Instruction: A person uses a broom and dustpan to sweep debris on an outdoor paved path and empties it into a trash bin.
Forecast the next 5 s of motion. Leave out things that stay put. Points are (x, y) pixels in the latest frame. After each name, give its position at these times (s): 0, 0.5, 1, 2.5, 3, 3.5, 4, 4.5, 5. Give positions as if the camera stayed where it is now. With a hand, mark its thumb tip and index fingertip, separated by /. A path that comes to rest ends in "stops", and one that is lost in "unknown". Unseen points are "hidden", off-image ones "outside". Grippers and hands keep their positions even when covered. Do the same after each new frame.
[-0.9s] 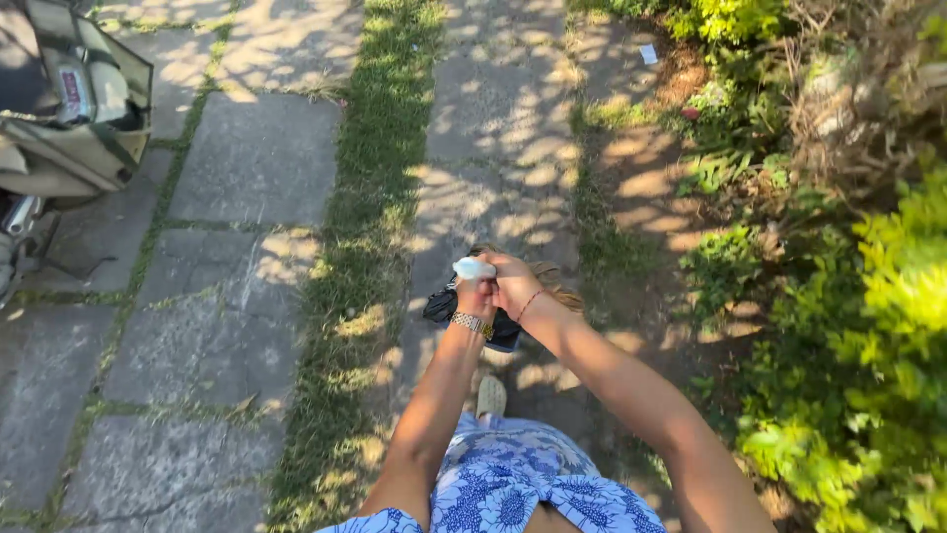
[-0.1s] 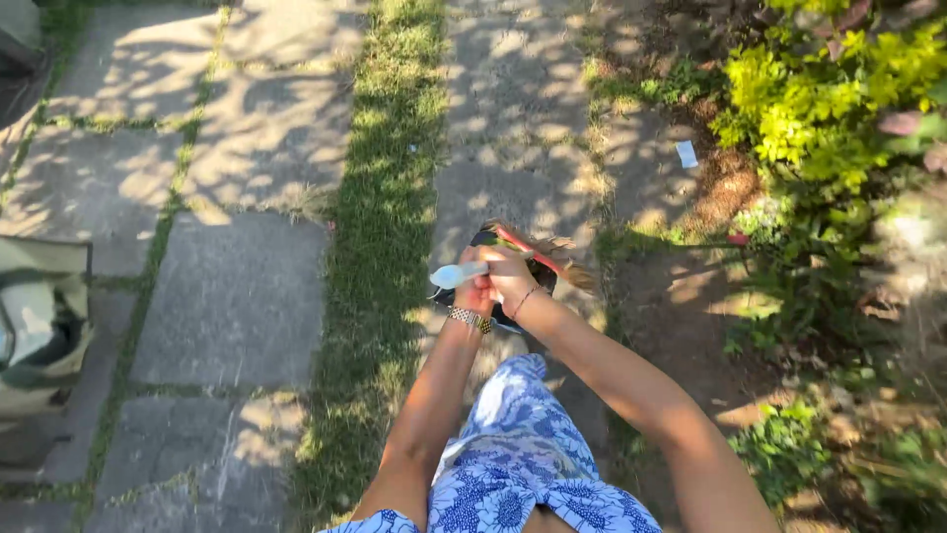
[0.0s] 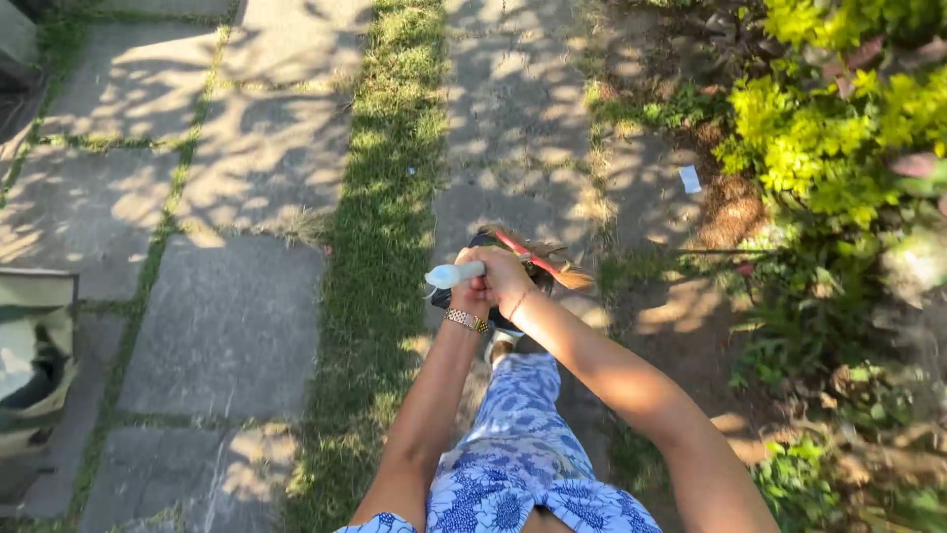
broom with pale handle and red head: (513, 262) (521, 14) outside outside outside outside outside outside outside
black long-handled dustpan: (497, 278) (508, 62) outside outside outside outside outside outside outside
left hand: (474, 253)/(472, 258) (486, 43)/(488, 45) outside outside outside outside outside outside outside
right hand: (474, 252)/(472, 258) (487, 14)/(489, 20) outside outside outside outside outside outside outside

